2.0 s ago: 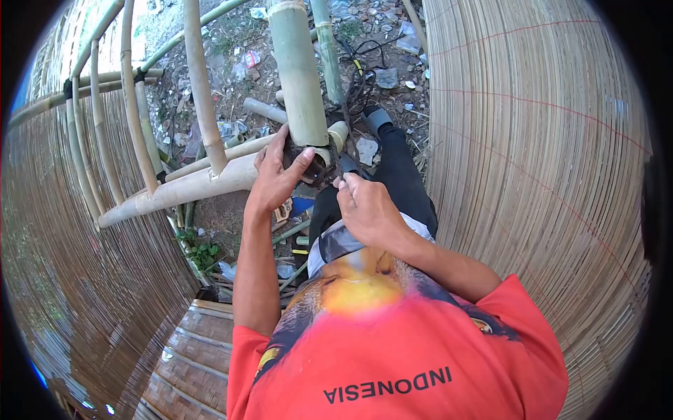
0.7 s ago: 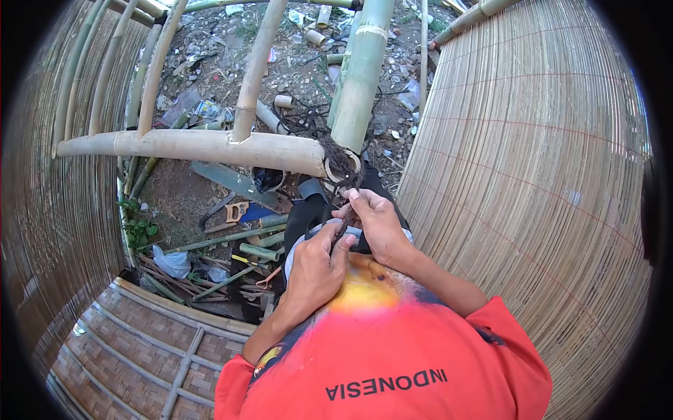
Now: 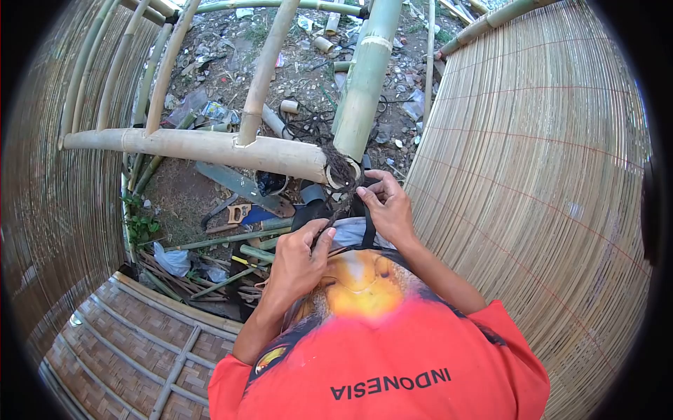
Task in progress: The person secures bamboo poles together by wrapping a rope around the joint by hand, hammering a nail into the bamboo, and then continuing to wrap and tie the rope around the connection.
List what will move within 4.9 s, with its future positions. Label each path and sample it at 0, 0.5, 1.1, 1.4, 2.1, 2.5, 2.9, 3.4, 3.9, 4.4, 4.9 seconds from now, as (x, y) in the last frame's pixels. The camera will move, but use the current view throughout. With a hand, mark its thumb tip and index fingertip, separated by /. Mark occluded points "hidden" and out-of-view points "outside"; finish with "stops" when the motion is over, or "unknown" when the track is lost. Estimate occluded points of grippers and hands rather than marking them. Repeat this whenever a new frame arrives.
dark fiber rope: (349, 189) (346, 190) (347, 186) (351, 186) (356, 186) (379, 180) (360, 190) (352, 190) (348, 189) (347, 185) (343, 178)
left hand: (332, 231)/(327, 223) (316, 226)/(311, 218) (343, 249)/(340, 232) (362, 252)/(361, 233) (383, 236)/(376, 219) (421, 224)/(413, 209) (358, 247)/(353, 234) (353, 240)/(348, 227) (324, 235)/(322, 227) (300, 204)/(300, 199) (310, 154)/(313, 150)
right hand: (361, 190)/(368, 177) (361, 187)/(362, 178) (368, 185)/(363, 178) (371, 181)/(365, 175) (378, 170)/(371, 172) (384, 171)/(377, 171) (365, 188)/(365, 176) (363, 187)/(364, 175) (358, 184)/(362, 174) stops

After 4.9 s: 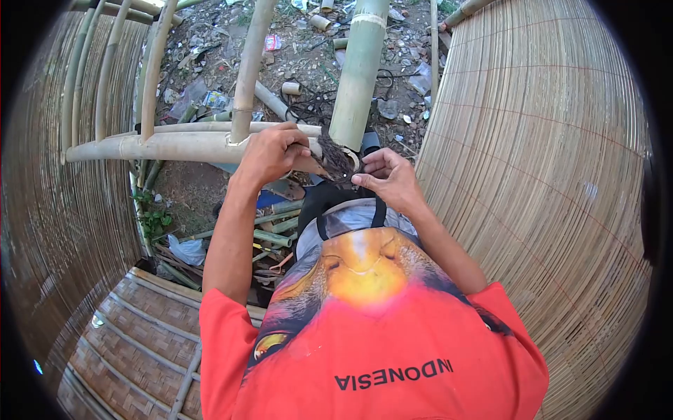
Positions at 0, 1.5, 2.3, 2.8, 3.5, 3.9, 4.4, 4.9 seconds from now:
left hand: (302, 149)/(305, 144) (316, 143)/(318, 131) (310, 148)/(309, 137) (310, 144)/(310, 135) stops
right hand: (355, 178)/(366, 165) (348, 174)/(359, 163) (343, 177)/(353, 167) (346, 185)/(353, 163) (348, 197)/(341, 178) (352, 202)/(345, 177) (350, 171)/(364, 165) (351, 173)/(360, 154)

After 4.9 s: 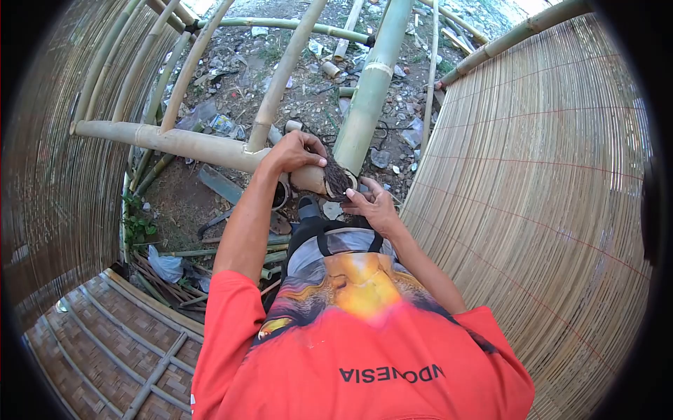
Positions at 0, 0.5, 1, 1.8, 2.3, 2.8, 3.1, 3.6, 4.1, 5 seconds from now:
dark fiber rope: (338, 181) (338, 182) (334, 182) (336, 183) (336, 183) (338, 183) (336, 183) (336, 184) (337, 186) (352, 200)
left hand: (322, 164)/(322, 158) (321, 164)/(320, 157) (320, 167)/(317, 156) (320, 165)/(318, 155) (320, 166)/(317, 155) (321, 165)/(319, 155) (321, 164)/(319, 155) (321, 165)/(320, 156) (321, 170)/(319, 163) (354, 272)/(351, 267)
right hand: (350, 191)/(358, 180) (352, 202)/(360, 178) (337, 208)/(343, 192) (339, 209)/(351, 196) (344, 208)/(352, 195) (344, 207)/(353, 189) (338, 210)/(345, 185) (345, 208)/(349, 204) (350, 207)/(354, 209) (360, 214)/(361, 205)

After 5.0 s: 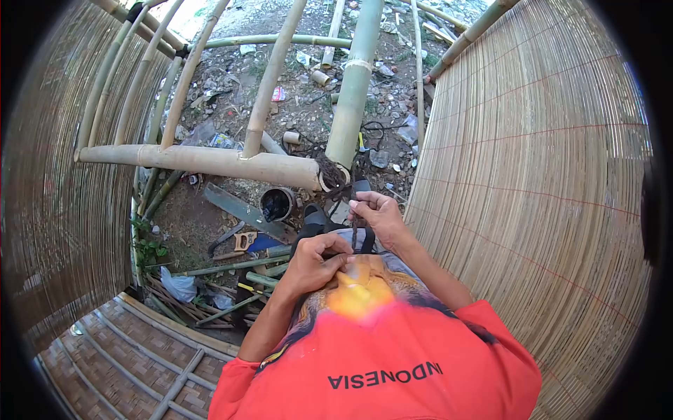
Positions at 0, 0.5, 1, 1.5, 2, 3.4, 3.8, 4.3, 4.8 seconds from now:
dark fiber rope: (344, 189) (337, 188) (331, 184) stops
left hand: (352, 259)/(349, 253) (295, 233)/(290, 231) (291, 163)/(294, 158) (302, 156)/(306, 153) stops

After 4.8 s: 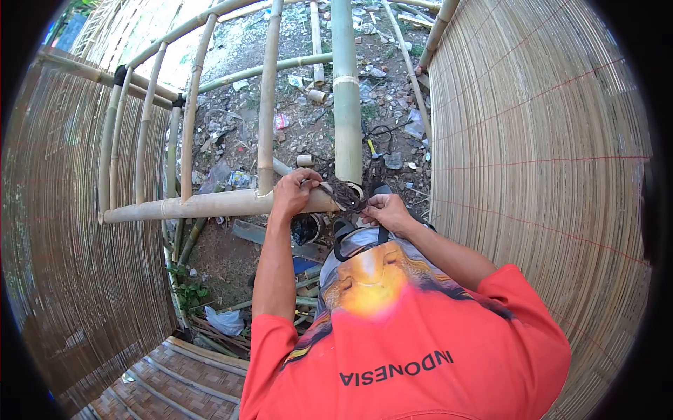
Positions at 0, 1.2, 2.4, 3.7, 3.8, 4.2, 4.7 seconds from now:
dark fiber rope: (348, 197) (347, 196) (353, 202) (319, 213) stops
claw hammer with yellow and black handle: (370, 145) (370, 145) (370, 145) (370, 145) (380, 140) (380, 137) (386, 143)
left hand: (314, 182)/(318, 180) (314, 182)/(318, 179) (316, 254)/(316, 249) (298, 182)/(295, 179) (300, 183)/(298, 181) (300, 186)/(300, 186) (301, 193)/(302, 196)
right hand: (364, 209)/(362, 208) (362, 208)/(362, 209) (384, 198)/(389, 197) (378, 160)/(372, 152) (379, 165)/(374, 162) (379, 150)/(377, 148) (379, 157)/(376, 155)

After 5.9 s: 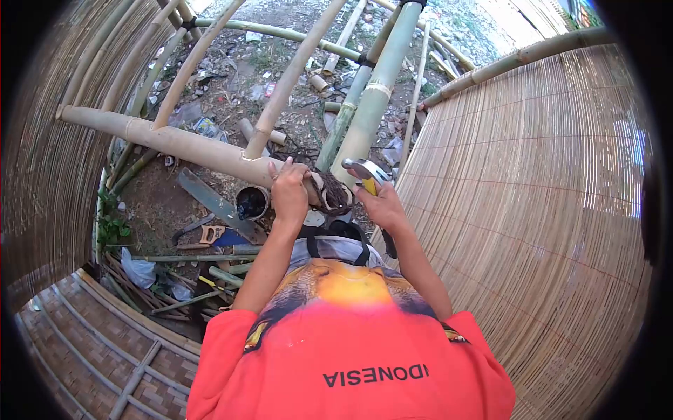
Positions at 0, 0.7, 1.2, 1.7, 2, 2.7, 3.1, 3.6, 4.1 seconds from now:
claw hammer with yellow and black handle: (373, 196) (371, 224) (371, 221) (370, 221) (370, 221) (373, 222) (377, 202) (367, 209) (378, 175)
left hand: (299, 175)/(307, 169) (301, 175)/(308, 170) (301, 175)/(308, 171) (300, 174)/(309, 169) (301, 175)/(309, 171) (302, 176)/(307, 174) (334, 225)/(319, 227) (329, 231)/(317, 225) (320, 227)/(293, 191)
right hand: (358, 188)/(354, 170) (357, 226)/(354, 220) (358, 223)/(354, 214) (357, 223)/(353, 213) (357, 223)/(354, 214) (359, 223)/(356, 211) (365, 204)/(366, 179) (348, 207)/(340, 186) (348, 195)/(348, 191)

